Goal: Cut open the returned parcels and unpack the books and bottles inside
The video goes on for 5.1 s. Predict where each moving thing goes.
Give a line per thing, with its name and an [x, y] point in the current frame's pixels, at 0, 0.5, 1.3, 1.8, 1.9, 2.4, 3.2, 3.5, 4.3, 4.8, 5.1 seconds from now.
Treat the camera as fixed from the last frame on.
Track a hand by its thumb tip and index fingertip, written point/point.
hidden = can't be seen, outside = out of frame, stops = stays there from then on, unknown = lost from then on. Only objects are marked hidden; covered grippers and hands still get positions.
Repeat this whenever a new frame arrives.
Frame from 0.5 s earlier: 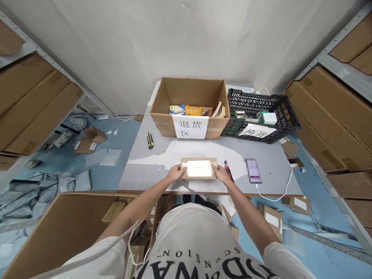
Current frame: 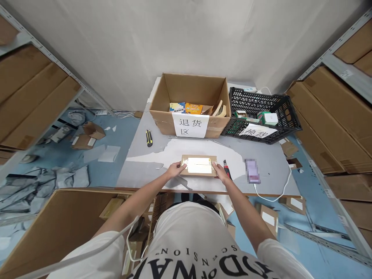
right hand: [213, 163]/[211, 165] [210, 179]/[211, 167] [208, 169]/[211, 175] [214, 171]/[212, 173] [214, 176]/[213, 173] [210, 183]/[211, 172] [212, 165]/[213, 171] [212, 164]/[212, 169] [212, 170]/[212, 170] [212, 168]/[211, 173] [214, 173]/[211, 172]

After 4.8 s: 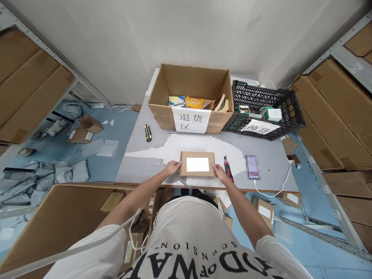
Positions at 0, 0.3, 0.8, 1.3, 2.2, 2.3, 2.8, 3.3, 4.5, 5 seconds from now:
red and black utility knife: [228, 169] [228, 169] [228, 169] [228, 169] [225, 146] [203, 148] [189, 155] [223, 158] [223, 167] [223, 174]
right hand: [212, 164]/[211, 169] [214, 169]/[211, 168] [210, 175]/[211, 168] [212, 160]/[213, 165] [225, 156]/[226, 146] [210, 155]/[207, 145] [198, 158]/[187, 155] [238, 164]/[222, 159] [225, 174]/[223, 165] [224, 180]/[224, 172]

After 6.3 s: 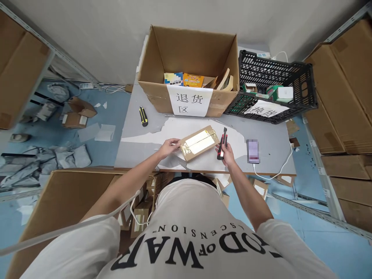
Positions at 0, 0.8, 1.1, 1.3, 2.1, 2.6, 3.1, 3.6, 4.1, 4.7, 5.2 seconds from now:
red and black utility knife: [222, 145] [224, 141] [217, 163] [215, 164] [219, 132] [223, 153] [223, 154] [226, 164] [225, 151] [224, 160] [224, 160]
left hand: [182, 144]/[181, 142] [190, 152]/[185, 148] [193, 128]/[191, 122] [196, 128]/[195, 126] [180, 148]/[177, 148] [191, 155]/[189, 133] [193, 156]/[190, 133] [193, 156]/[190, 134] [193, 154]/[194, 141] [192, 165]/[194, 149] [192, 167]/[194, 150]
right hand: [221, 144]/[222, 144] [221, 143]/[223, 142] [216, 166]/[216, 163] [213, 164]/[214, 162] [216, 130]/[216, 130] [221, 153]/[224, 145] [221, 159]/[222, 147] [226, 168]/[227, 157] [225, 160]/[227, 152] [203, 146]/[202, 135] [204, 126]/[206, 126]

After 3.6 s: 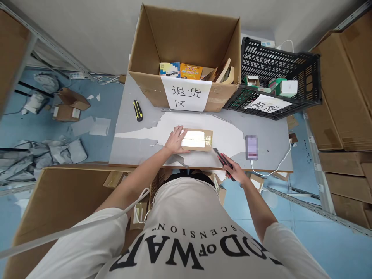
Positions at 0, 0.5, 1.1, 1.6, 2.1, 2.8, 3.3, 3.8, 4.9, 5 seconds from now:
red and black utility knife: [224, 162] [223, 148] [224, 160] stops
left hand: [190, 154]/[188, 130] [190, 152]/[192, 138] [190, 162]/[191, 146] [189, 165]/[191, 147] [176, 153]/[178, 132] [175, 148]/[181, 136] [190, 147]/[183, 140] [187, 154]/[175, 130] [186, 154]/[174, 130] unknown
right hand: [224, 166]/[225, 154] [223, 157]/[225, 149] [201, 143]/[200, 131] [202, 122]/[205, 122] [197, 148]/[195, 138] [201, 155]/[196, 149] [202, 142]/[203, 139] [213, 140]/[214, 131] [192, 146]/[189, 140] [193, 143]/[189, 138]

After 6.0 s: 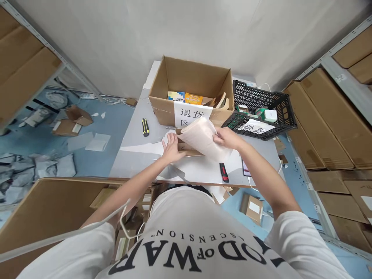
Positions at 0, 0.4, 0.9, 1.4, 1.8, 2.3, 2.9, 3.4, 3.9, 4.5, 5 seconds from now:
white foam wrapping sheet: [203, 139] [197, 152] [178, 136] [179, 132] [149, 139] [150, 155] [143, 159] stops
tan book with colorful cover emblem: hidden [193, 155] [199, 150] [201, 150] [222, 141] [211, 147] [207, 149] [209, 151] [203, 138] [205, 144] [208, 148]
left hand: [187, 151]/[178, 136] [181, 140]/[197, 146] [195, 154]/[195, 146] [197, 149]/[198, 145] [130, 142]/[125, 138] [151, 165]/[139, 161] [192, 162]/[193, 159] [187, 158]/[186, 153] [196, 160]/[196, 155] [198, 161]/[193, 157] [193, 159]/[190, 156]
right hand: [214, 137]/[212, 137] [214, 162]/[212, 163] [252, 157]/[250, 144] [215, 153]/[213, 148] [232, 147]/[231, 142] [222, 151]/[220, 147] [227, 138]/[225, 133] [231, 138]/[224, 133] [220, 122]/[215, 122] [208, 126]/[204, 126] [223, 132]/[213, 124]

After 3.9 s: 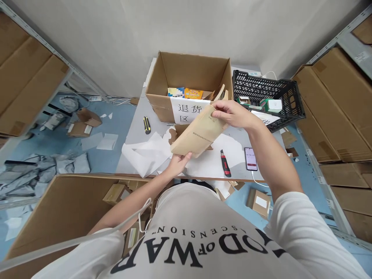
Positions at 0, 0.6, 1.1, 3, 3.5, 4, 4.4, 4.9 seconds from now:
small cardboard parcel with white labels: [186, 137] [186, 137] [186, 137] [186, 137] [192, 138] [193, 139] [196, 150] [196, 150]
tan book with colorful cover emblem: [199, 133] [202, 138] [205, 142] hidden [208, 95] stops
left hand: [192, 154]/[193, 150] [193, 155]/[191, 152] [189, 153]/[188, 150] [168, 150]/[167, 153] [178, 159]/[178, 153] [179, 156]/[178, 151] [182, 157]/[180, 159] [177, 168]/[177, 159]
right hand: [211, 114]/[207, 115] [202, 120]/[199, 119] [218, 125]/[207, 117] unknown

